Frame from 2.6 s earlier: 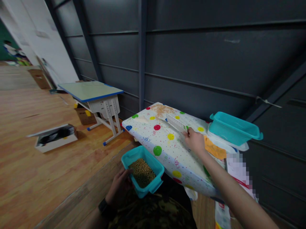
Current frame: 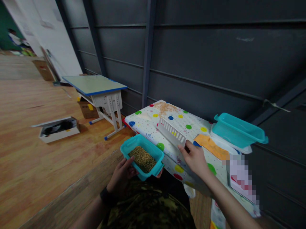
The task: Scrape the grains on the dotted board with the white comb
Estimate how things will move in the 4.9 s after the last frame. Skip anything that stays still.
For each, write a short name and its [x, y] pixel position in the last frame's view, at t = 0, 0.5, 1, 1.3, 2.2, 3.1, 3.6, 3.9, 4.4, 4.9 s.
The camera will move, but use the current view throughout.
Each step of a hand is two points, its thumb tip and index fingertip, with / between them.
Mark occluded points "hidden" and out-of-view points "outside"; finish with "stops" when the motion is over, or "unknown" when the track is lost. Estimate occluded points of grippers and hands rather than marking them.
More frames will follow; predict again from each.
white slotted plastic comb: [171, 132] [168, 124] [167, 130] [170, 131] [170, 123] [168, 131] [169, 113] [166, 113] stops
right hand: [179, 145]/[183, 151] [176, 133]/[176, 136] [175, 140]/[179, 145] [179, 142]/[183, 147] [178, 132]/[181, 135] [178, 141]/[181, 146] [176, 121]/[176, 122] [174, 122]/[173, 123] stops

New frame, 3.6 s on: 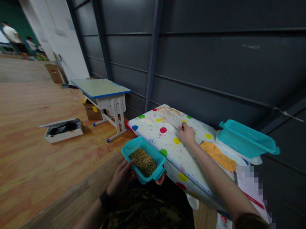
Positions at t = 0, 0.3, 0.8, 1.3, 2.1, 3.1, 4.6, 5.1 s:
white slotted plastic comb: [173, 118] [170, 118] [169, 119] [169, 119] [169, 119] [169, 120] hidden [167, 129]

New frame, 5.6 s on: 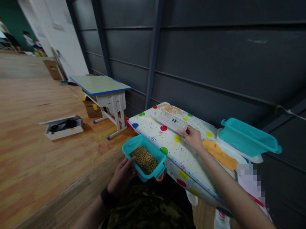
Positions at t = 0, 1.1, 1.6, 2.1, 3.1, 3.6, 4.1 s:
white slotted plastic comb: [173, 122] hidden [163, 129] [173, 116] [170, 117] [171, 118] [172, 120]

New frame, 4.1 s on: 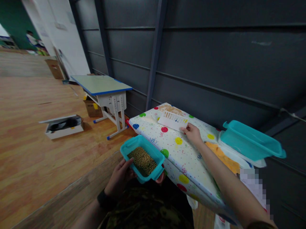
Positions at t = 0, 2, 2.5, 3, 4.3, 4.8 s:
white slotted plastic comb: [173, 122] hidden hidden [174, 132] [189, 126] [177, 124]
left hand: [136, 160]/[135, 160] [139, 160]/[136, 160] [139, 161]/[136, 161] [138, 159]/[136, 160] [137, 161]/[135, 160] [134, 162]/[133, 166]

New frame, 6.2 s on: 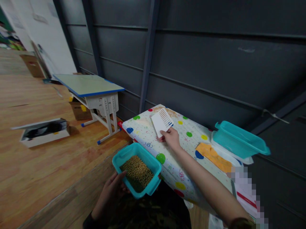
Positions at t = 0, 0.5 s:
white slotted plastic comb: [162, 122] [174, 119]
right hand: [161, 131]/[163, 130] [171, 128]/[173, 127]

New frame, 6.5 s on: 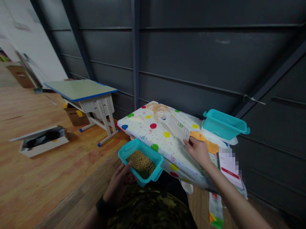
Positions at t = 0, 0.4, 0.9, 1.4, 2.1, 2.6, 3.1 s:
white slotted plastic comb: [177, 128] [169, 142] [176, 135] [178, 127] [176, 124] [169, 131] [169, 124]
right hand: [185, 141]/[190, 148] [181, 152]/[186, 162] [182, 147]/[187, 158] [186, 136]/[189, 143] [182, 133]/[184, 139] [179, 141]/[183, 147] [177, 133]/[179, 138]

